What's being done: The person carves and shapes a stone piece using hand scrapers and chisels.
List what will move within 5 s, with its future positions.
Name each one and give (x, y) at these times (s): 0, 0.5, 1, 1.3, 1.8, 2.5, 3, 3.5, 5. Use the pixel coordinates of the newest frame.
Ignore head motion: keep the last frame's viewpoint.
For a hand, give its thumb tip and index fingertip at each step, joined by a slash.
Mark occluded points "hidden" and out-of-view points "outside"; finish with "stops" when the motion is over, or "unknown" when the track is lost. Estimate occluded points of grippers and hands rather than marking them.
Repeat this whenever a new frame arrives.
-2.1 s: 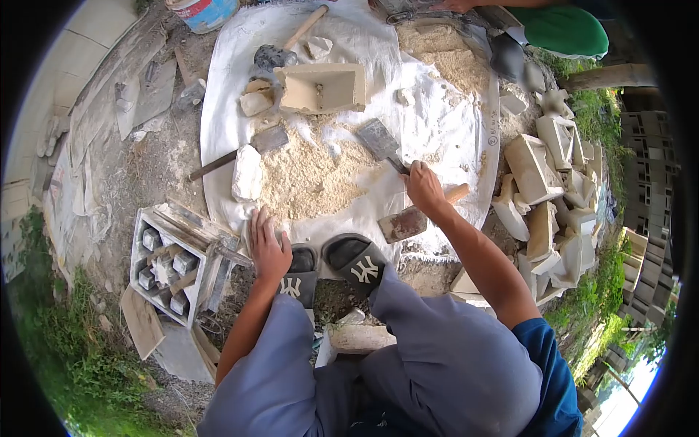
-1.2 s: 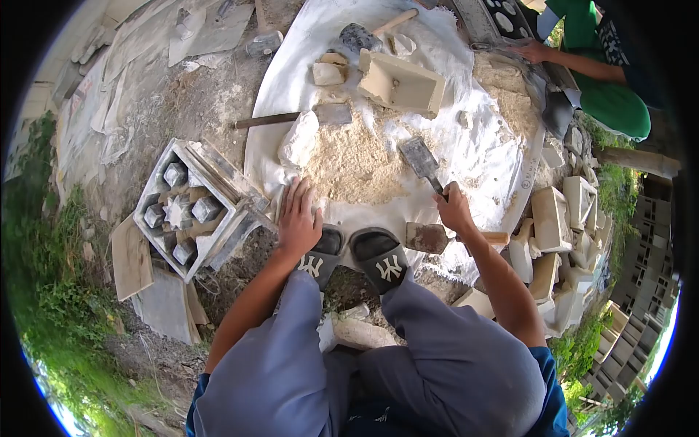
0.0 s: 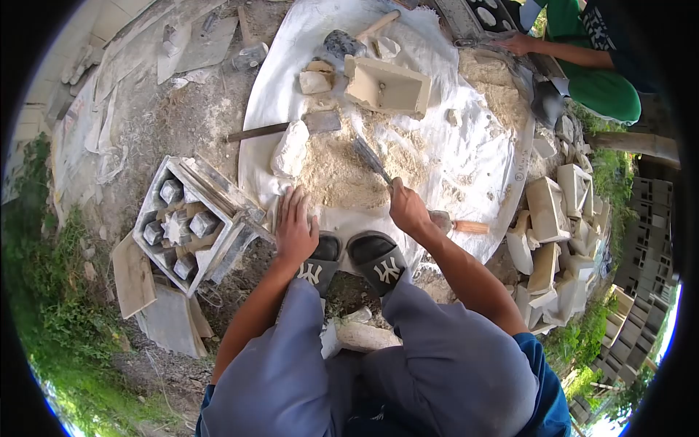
flat metal scraper with dark handle: (381, 172) (377, 178) (379, 172) (381, 171) (393, 167) (396, 166) (401, 168) (397, 173) (380, 172)
right hand: (391, 191)/(397, 190) (388, 194)/(394, 192) (387, 186)/(395, 186) (389, 188)/(397, 188) (400, 186)/(406, 183) (401, 185)/(405, 180) (406, 192)/(408, 186) (401, 192)/(407, 190) (386, 189)/(391, 187)

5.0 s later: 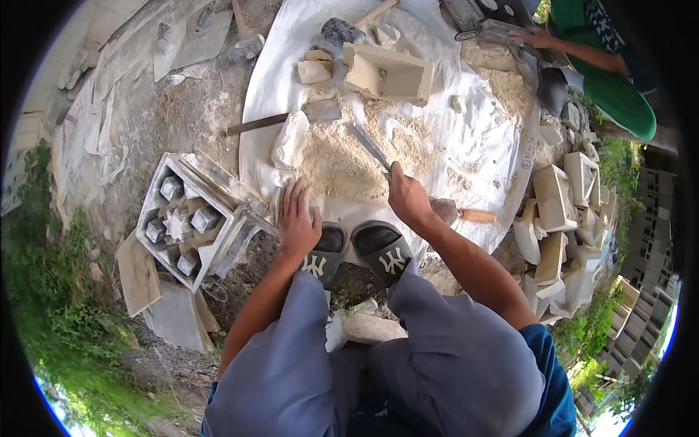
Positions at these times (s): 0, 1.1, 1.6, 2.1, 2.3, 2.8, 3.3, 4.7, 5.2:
flat metal scraper with dark handle: (383, 161) (415, 148) (393, 174) (388, 158) (386, 165) (376, 155) (352, 161) (301, 185) (317, 187)
right hand: (390, 178)/(395, 176) (429, 165)/(444, 169) (417, 177)/(417, 177) (400, 165)/(397, 165) (400, 167)/(395, 165) (417, 145)/(419, 135) (354, 114)/(378, 155) (294, 157)/(325, 188) (308, 169)/(344, 196)

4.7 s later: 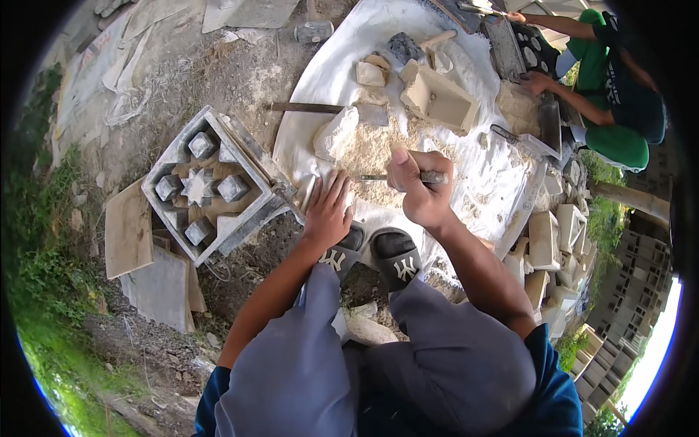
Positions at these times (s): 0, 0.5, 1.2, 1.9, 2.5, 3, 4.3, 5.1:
flat metal scraper with dark handle: (386, 177) (399, 183) (424, 206) (431, 212) (427, 211) (438, 213) (442, 217) (446, 218)
right hand: (390, 150)/(404, 186) (400, 165)/(417, 197) (441, 201)/(445, 225) (443, 217)/(449, 238) (442, 216)/(440, 233) (465, 212)/(460, 234) (463, 215)/(461, 233) (460, 226)/(459, 239)

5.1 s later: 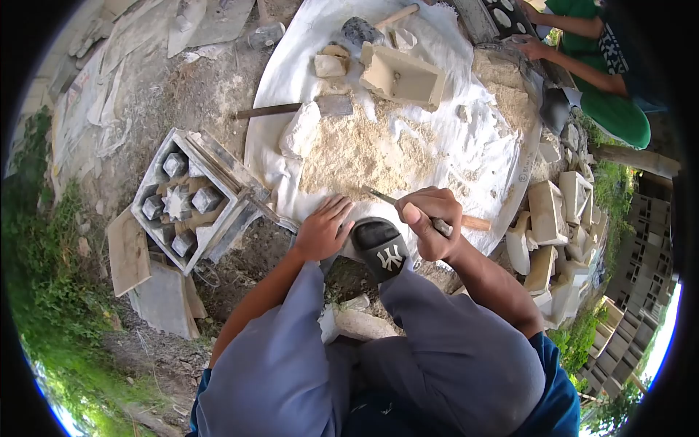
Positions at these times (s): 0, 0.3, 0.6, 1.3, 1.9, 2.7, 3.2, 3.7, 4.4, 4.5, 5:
flat metal scraper with dark handle: (393, 202) (391, 205) (395, 207) (384, 204) (389, 206) (388, 205) (389, 205) (388, 204) (379, 200) (386, 201) (398, 202)
right hand: (405, 210)/(417, 223) (405, 212)/(407, 226) (415, 215)/(423, 231) (392, 207)/(401, 220) (398, 222)/(413, 234) (404, 226)/(416, 233) (406, 222)/(424, 233) (404, 219)/(415, 228) (388, 209)/(399, 218) (404, 224)/(422, 229) (445, 209)/(447, 232)

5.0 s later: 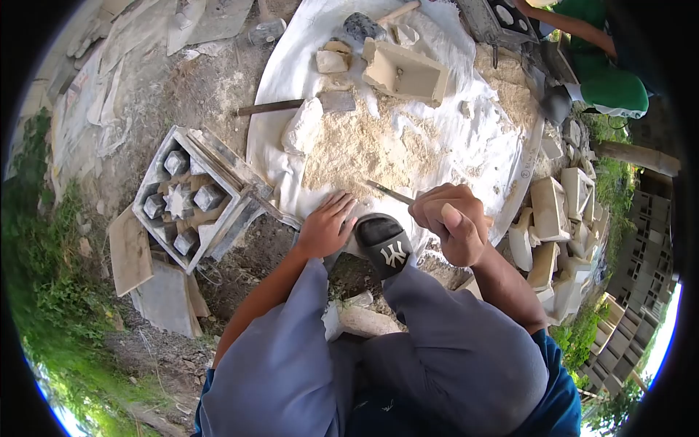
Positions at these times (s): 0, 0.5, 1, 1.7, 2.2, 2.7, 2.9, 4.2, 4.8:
flat metal scraper with dark handle: (404, 199) (422, 194) (435, 199) (437, 201) (437, 201) (434, 200) (435, 200) (443, 200) (437, 197)
right hand: (453, 205)/(453, 229) (466, 192)/(462, 220) (484, 202)/(471, 226) (486, 205)/(467, 225) (488, 207)/(471, 228) (481, 209)/(465, 224) (484, 214)/(468, 231) (496, 204)/(472, 227) (487, 207)/(467, 228)

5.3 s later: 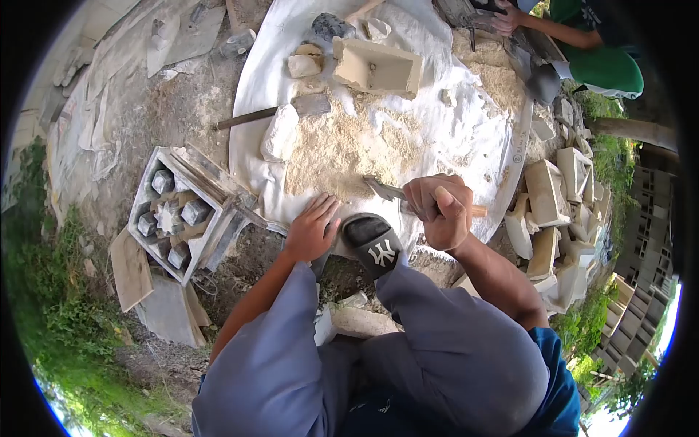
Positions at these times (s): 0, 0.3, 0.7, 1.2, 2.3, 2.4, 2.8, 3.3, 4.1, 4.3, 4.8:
flat metal scraper with dark handle: (399, 193) (403, 196) (403, 198) (399, 195) (374, 198) (373, 202) (367, 198) (361, 202) (335, 208) (343, 183) (351, 158)
right hand: (448, 189)/(439, 215) (458, 205)/(443, 228) (451, 197)/(440, 219) (414, 191)/(428, 216) (420, 214)/(429, 227) (415, 221)/(424, 230) (410, 209)/(421, 220) (402, 220)/(414, 226) (370, 193)/(388, 212) (374, 147)/(394, 177) (430, 136)/(426, 179)

